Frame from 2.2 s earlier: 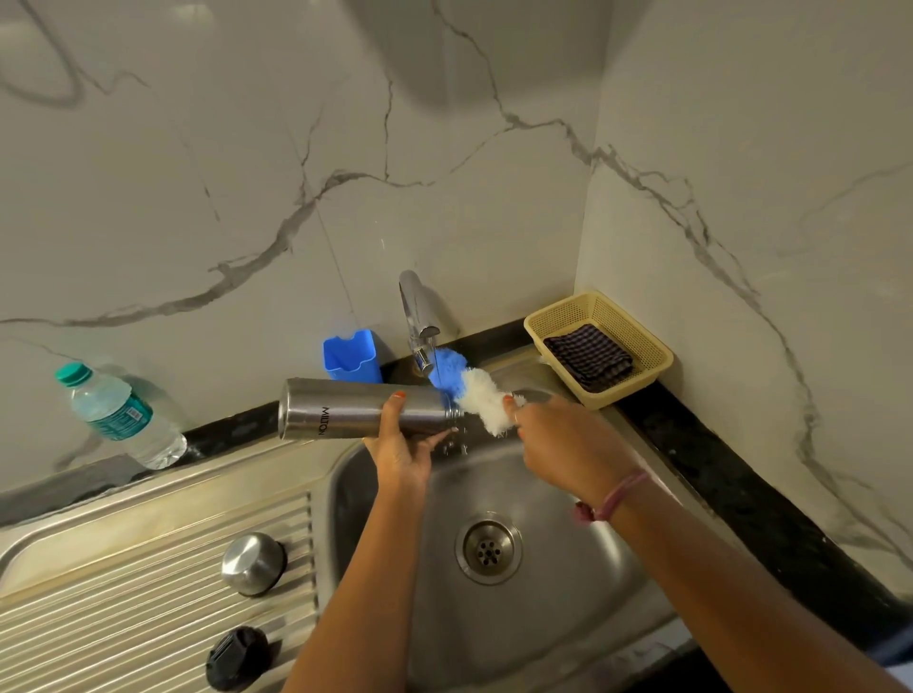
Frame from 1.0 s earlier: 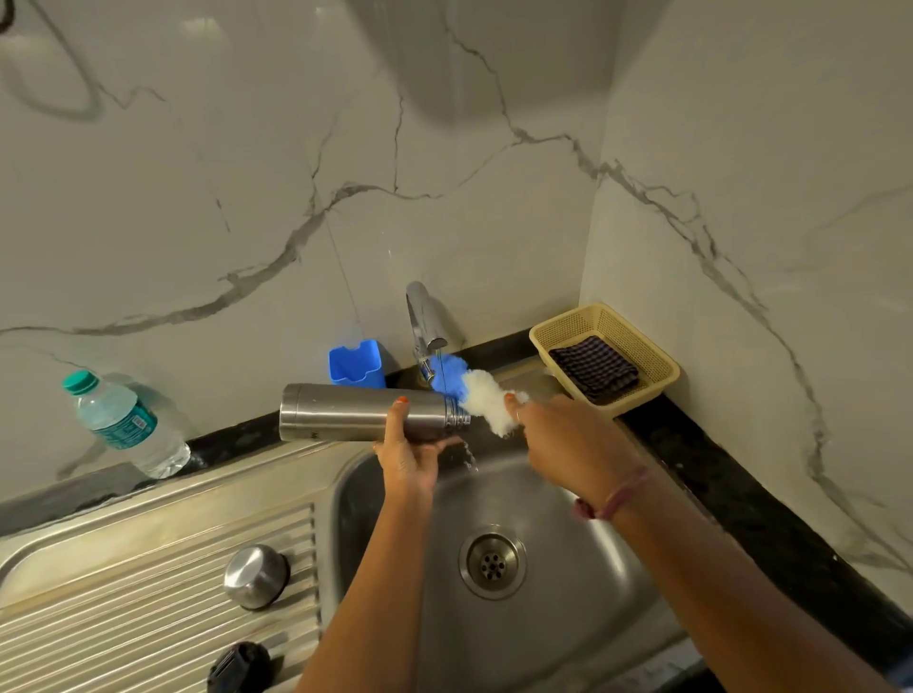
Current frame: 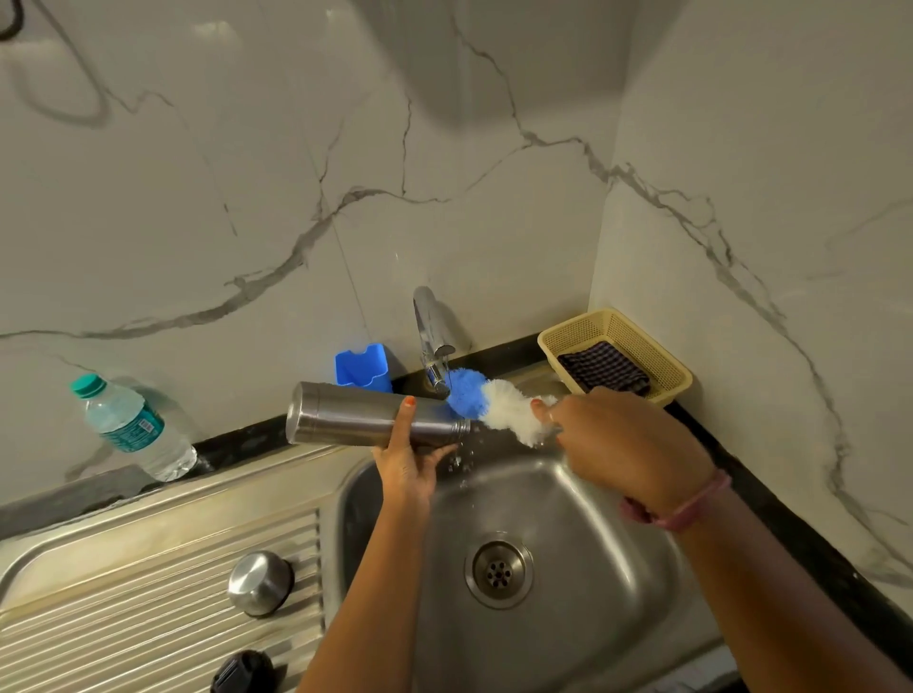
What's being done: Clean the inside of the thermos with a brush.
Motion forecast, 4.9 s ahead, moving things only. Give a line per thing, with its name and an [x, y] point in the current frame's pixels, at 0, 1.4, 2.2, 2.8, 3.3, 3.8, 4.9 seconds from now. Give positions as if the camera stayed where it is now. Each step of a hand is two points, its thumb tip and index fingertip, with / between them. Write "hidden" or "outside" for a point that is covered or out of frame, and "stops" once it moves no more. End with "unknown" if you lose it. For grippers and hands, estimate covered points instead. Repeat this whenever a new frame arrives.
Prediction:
right hand: [563, 411]/[529, 388] [551, 402]/[519, 369] [560, 413]/[525, 383] [571, 416]/[529, 383] [572, 408]/[538, 383] [560, 415]/[519, 383] [574, 405]/[531, 379]

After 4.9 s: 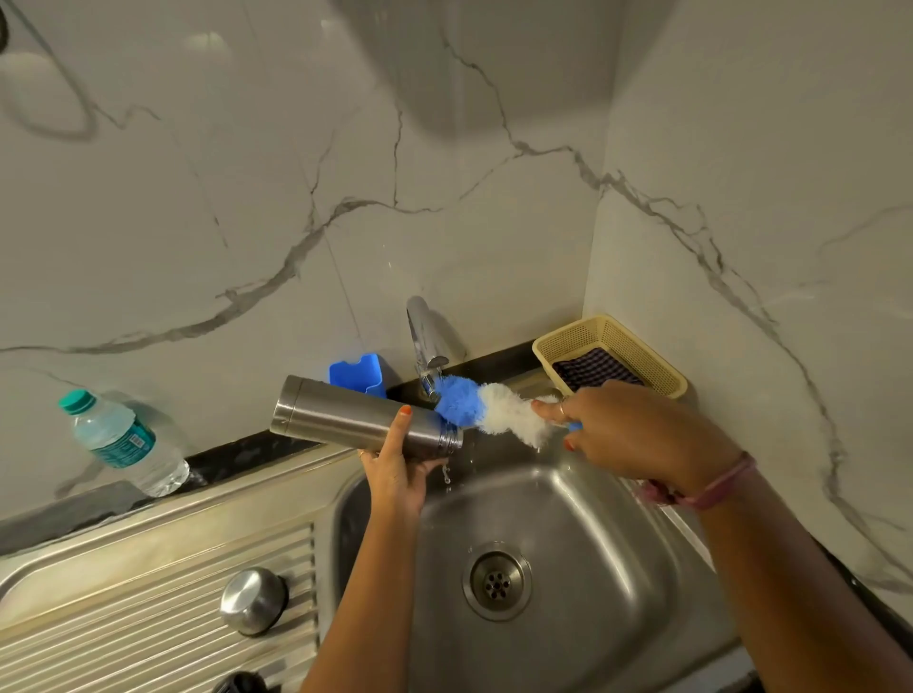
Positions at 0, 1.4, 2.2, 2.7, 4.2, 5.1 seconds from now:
blue and white bottle brush: [511, 412] [493, 407] [515, 401] [497, 407] [505, 401] [513, 401]
right hand: [569, 416]/[525, 390] [544, 411]/[501, 379] [566, 403]/[522, 376] [550, 417]/[504, 385] [562, 409]/[520, 386] [576, 412]/[545, 400]

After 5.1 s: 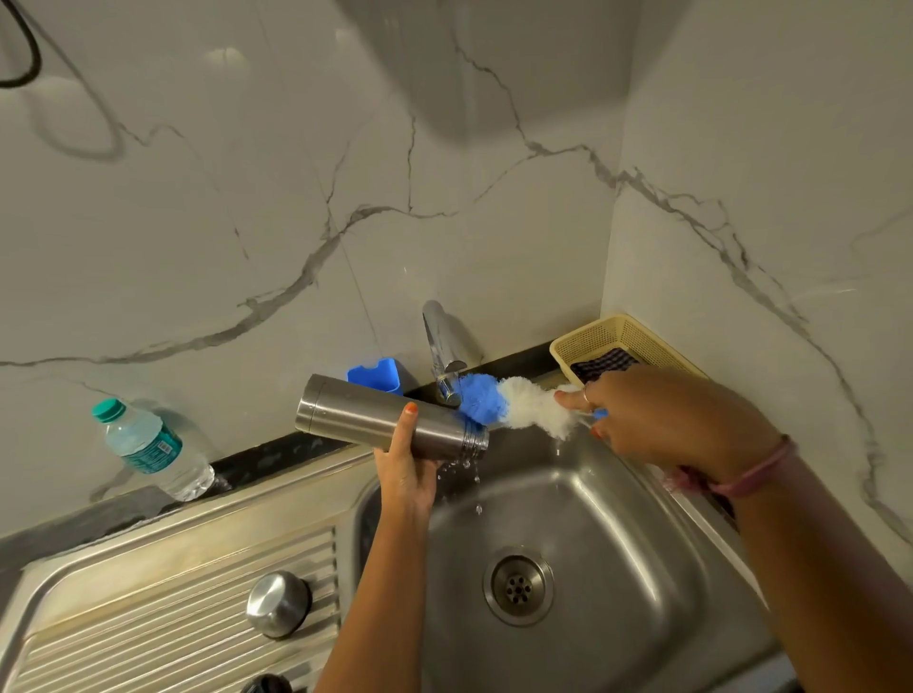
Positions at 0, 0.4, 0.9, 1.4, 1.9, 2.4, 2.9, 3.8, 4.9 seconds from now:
stainless steel thermos: [389, 421] [417, 408] [378, 422] [422, 423] [453, 411] [474, 422] [486, 453] [463, 438] [476, 433]
blue and white bottle brush: [532, 406] [554, 421] [568, 428] [586, 428] [603, 429] [603, 429] [600, 434] [591, 434] [587, 431]
left hand: [419, 412]/[396, 411] [441, 415]/[421, 406] [410, 427]/[389, 398] [446, 428]/[426, 414] [470, 415]/[456, 409] [497, 417]/[475, 413] [514, 465]/[483, 450] [491, 463]/[453, 429] [498, 461]/[457, 396]
right hand: [597, 416]/[565, 403] [604, 432]/[566, 401] [614, 458]/[593, 415] [633, 460]/[615, 419] [649, 463]/[632, 421] [649, 468]/[633, 426] [649, 474]/[630, 431] [638, 475]/[621, 435] [633, 476]/[619, 436]

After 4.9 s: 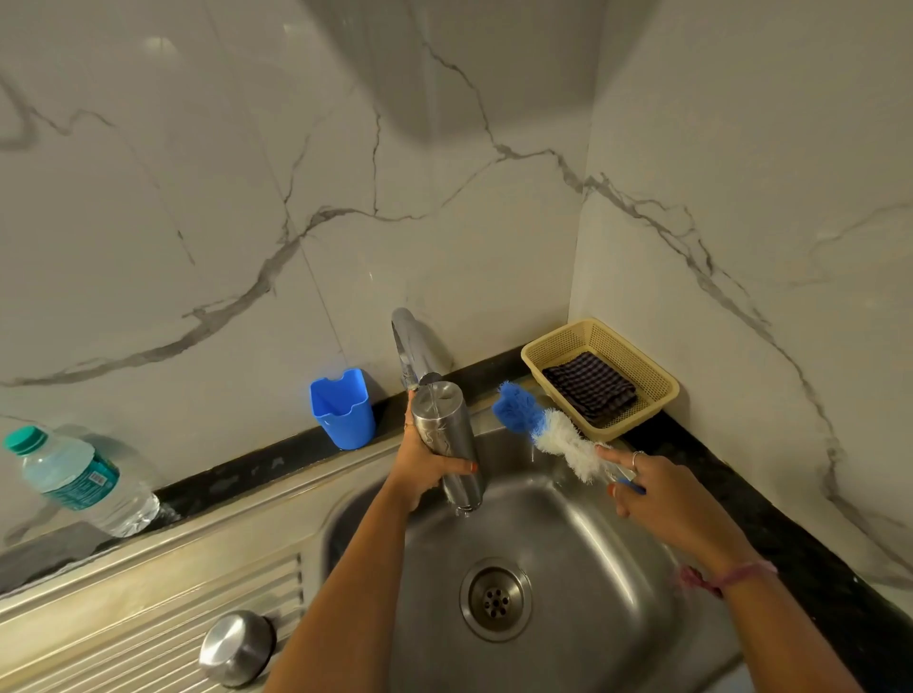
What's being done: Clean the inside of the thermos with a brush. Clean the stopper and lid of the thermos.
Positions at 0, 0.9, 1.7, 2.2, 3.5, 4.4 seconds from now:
stainless steel thermos: [449, 444] [433, 473] [412, 569] [402, 596] [336, 618] [239, 602]
blue and white bottle brush: [564, 439] [571, 455] [524, 527] [528, 522] [488, 538] [446, 595]
left hand: [473, 472]/[429, 406] [473, 494]/[411, 445] [472, 584]/[391, 548] [470, 603]/[381, 580] [385, 654]/[327, 607] [261, 621]/[223, 578]
right hand: [612, 483]/[596, 442] [619, 502]/[610, 442] [601, 575]/[579, 545] [597, 577]/[587, 565] [523, 653]/[519, 646] [467, 688]/[461, 688]

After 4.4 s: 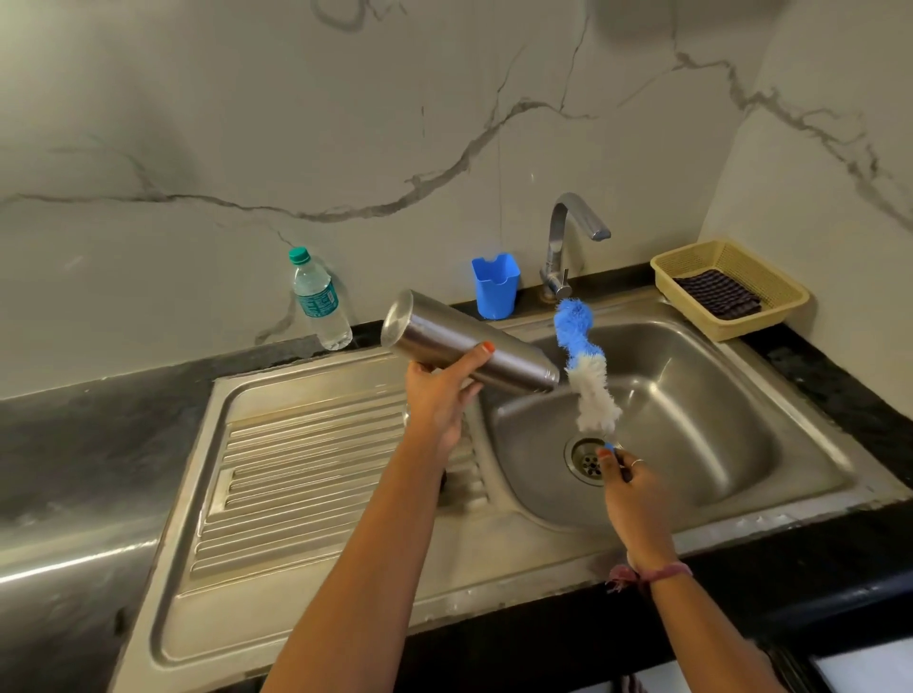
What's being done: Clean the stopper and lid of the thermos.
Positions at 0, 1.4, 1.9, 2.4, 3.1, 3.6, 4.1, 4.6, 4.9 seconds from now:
stainless steel thermos: [468, 347] [311, 379] stops
blue and white bottle brush: [592, 391] [534, 388] [533, 386] [532, 386] [530, 389] [532, 395] [546, 400] [565, 374] [595, 330]
black thermos stopper: [425, 473] [425, 473] [425, 473] [425, 473] [425, 473] [425, 473] [425, 473] [444, 464] [473, 439]
left hand: [488, 354]/[451, 338] [343, 389]/[294, 368] [346, 380]/[299, 360] [351, 379]/[298, 361] [351, 399]/[281, 378] [433, 470]/[374, 435] [457, 491]/[410, 452] [471, 479]/[437, 445] [500, 456]/[469, 424]
right hand: [605, 448]/[594, 456] [548, 441]/[547, 470] [547, 439]/[547, 463] [546, 439]/[546, 461] [543, 440]/[545, 467] [546, 447]/[548, 481] [561, 453]/[557, 474] [588, 431]/[583, 446] [631, 411]/[627, 393]

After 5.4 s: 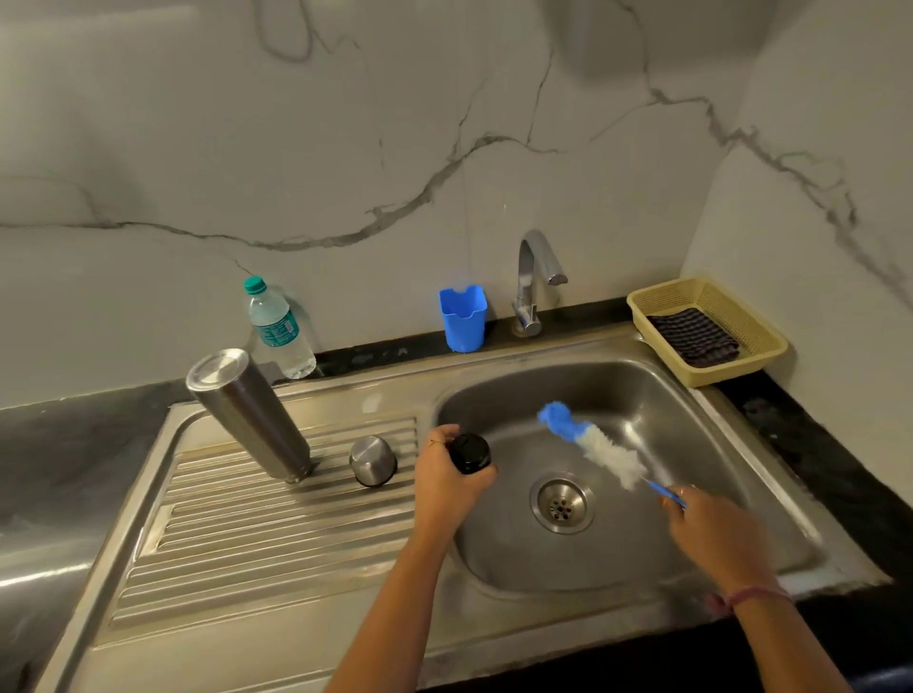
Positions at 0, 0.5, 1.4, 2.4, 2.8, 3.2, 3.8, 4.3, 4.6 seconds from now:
blue and white bottle brush: [608, 453] [644, 386] [627, 386] [630, 390] [630, 392] [632, 393] [630, 394] stops
black thermos stopper: [468, 453] [525, 371] [550, 353] hidden hidden [545, 358] stops
left hand: [493, 470]/[461, 431] [546, 388]/[513, 363] [551, 368]/[538, 329] [537, 366]/[532, 337] [539, 369]/[530, 333] [539, 370]/[531, 331] [539, 370]/[529, 303] [551, 378]/[526, 334] [559, 380]/[528, 335]
right hand: [668, 491]/[668, 486] [694, 453]/[693, 455] [672, 447]/[671, 457] [675, 449]/[673, 460] [674, 451]/[674, 464] stops

